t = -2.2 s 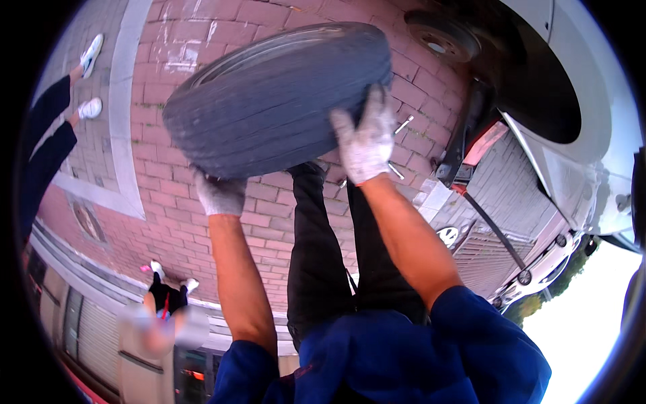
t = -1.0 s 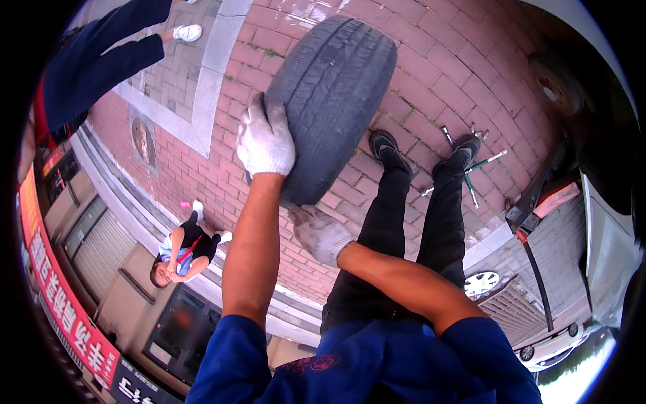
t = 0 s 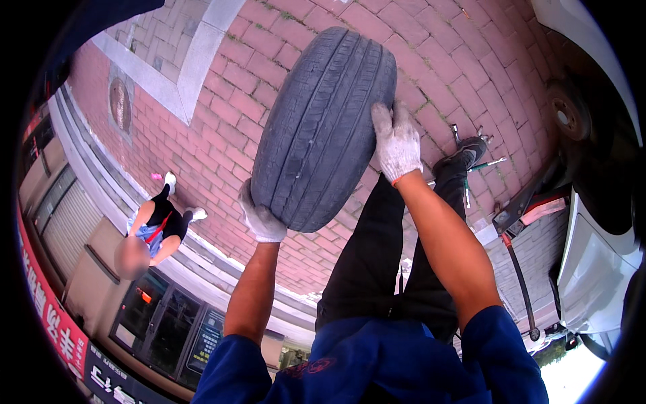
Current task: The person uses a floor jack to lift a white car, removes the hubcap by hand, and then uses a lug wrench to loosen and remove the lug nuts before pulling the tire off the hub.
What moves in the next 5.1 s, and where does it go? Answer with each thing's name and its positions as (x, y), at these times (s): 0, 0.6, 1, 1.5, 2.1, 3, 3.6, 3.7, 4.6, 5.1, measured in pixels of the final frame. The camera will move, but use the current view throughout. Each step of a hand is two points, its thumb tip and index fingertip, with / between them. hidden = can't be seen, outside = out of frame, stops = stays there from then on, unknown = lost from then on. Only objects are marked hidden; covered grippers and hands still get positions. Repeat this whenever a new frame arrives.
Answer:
black tire on steel rim: (323, 129) (309, 160) (310, 191) (298, 221) (301, 219) (302, 242) (312, 244) (309, 248) (304, 274) (308, 271)
left hand: (259, 204)/(247, 181) (282, 244)/(270, 230) (284, 257)/(279, 249) (277, 233)/(258, 217) (279, 264)/(262, 250) (289, 288)/(272, 270) (301, 291)/(284, 280) (299, 289)/(285, 279) (311, 285)/(288, 280) (311, 285)/(289, 279)
right hand: (376, 109)/(394, 106) (327, 195)/(354, 164) (327, 255)/(350, 221) (323, 270)/(343, 245) (318, 286)/(335, 265) (312, 269)/(308, 259) (318, 290)/(314, 284) (318, 290)/(314, 283) (340, 283)/(343, 270) (353, 276)/(356, 267)

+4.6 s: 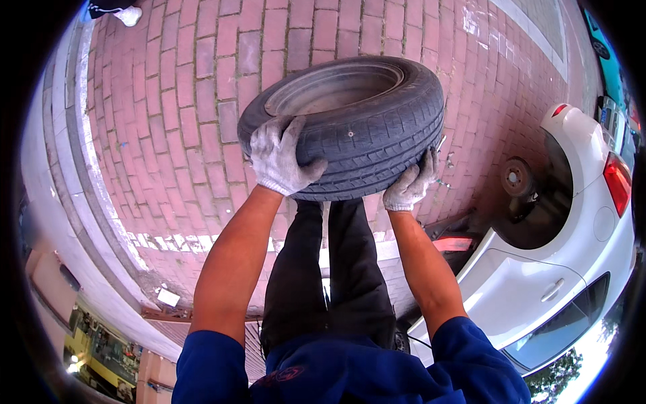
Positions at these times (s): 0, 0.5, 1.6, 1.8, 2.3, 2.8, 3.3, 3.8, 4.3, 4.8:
black tire on steel rim: (341, 126) (348, 128) (336, 122) (334, 130) (342, 138) (355, 137) (361, 137) (351, 149) (340, 147) (342, 146)
left hand: (316, 159)/(304, 117) (327, 156)/(321, 112) (313, 169)/(306, 128) (312, 190)/(308, 149) (328, 193)/(324, 166) (323, 179)/(324, 165) (327, 183)/(327, 170) (318, 170)/(315, 157) (292, 170)/(261, 162) (287, 137)/(278, 130)
right hand: (416, 165)/(430, 149) (420, 169)/(435, 158) (421, 141)/(429, 123) (419, 161)/(426, 143) (421, 180)/(429, 165) (419, 181)/(427, 169) (423, 177)/(428, 172) (435, 150)/(438, 155) (435, 159)/(436, 162) (434, 163)/(435, 166)

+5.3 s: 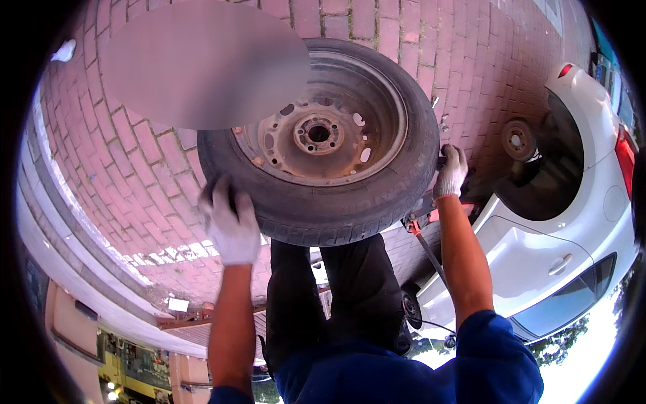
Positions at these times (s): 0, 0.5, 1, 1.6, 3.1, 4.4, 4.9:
black tire on steel rim: (318, 141) (307, 142) (196, 216) (173, 273) (144, 302) (135, 358) (139, 354)
left hand: (242, 194)/(227, 178) (276, 231)/(211, 213) (258, 238)/(250, 230) (189, 290)/(208, 283) (152, 310)/(151, 300) (170, 356)/(170, 355) (178, 391)/(180, 391)
right hand: (442, 148)/(440, 145) (429, 139)/(432, 124) (209, 221)/(192, 182) (148, 239)/(129, 215) (133, 302)/(132, 291) (140, 360)/(137, 358) (141, 355)/(136, 352)

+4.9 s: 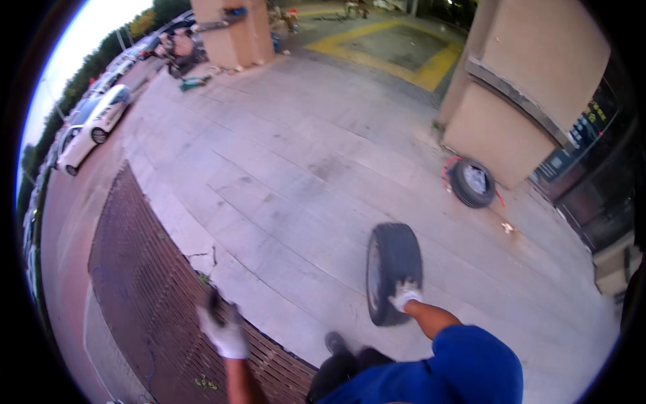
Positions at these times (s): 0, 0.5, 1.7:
black tire on steel rim: (395, 273) (382, 180) (386, 79)
left hand: (229, 309)/(215, 296) (336, 17)/(334, 3) (336, 29)/(336, 28)
right hand: (394, 297)/(406, 279) (370, 174)/(381, 168) (388, 76)/(396, 78)

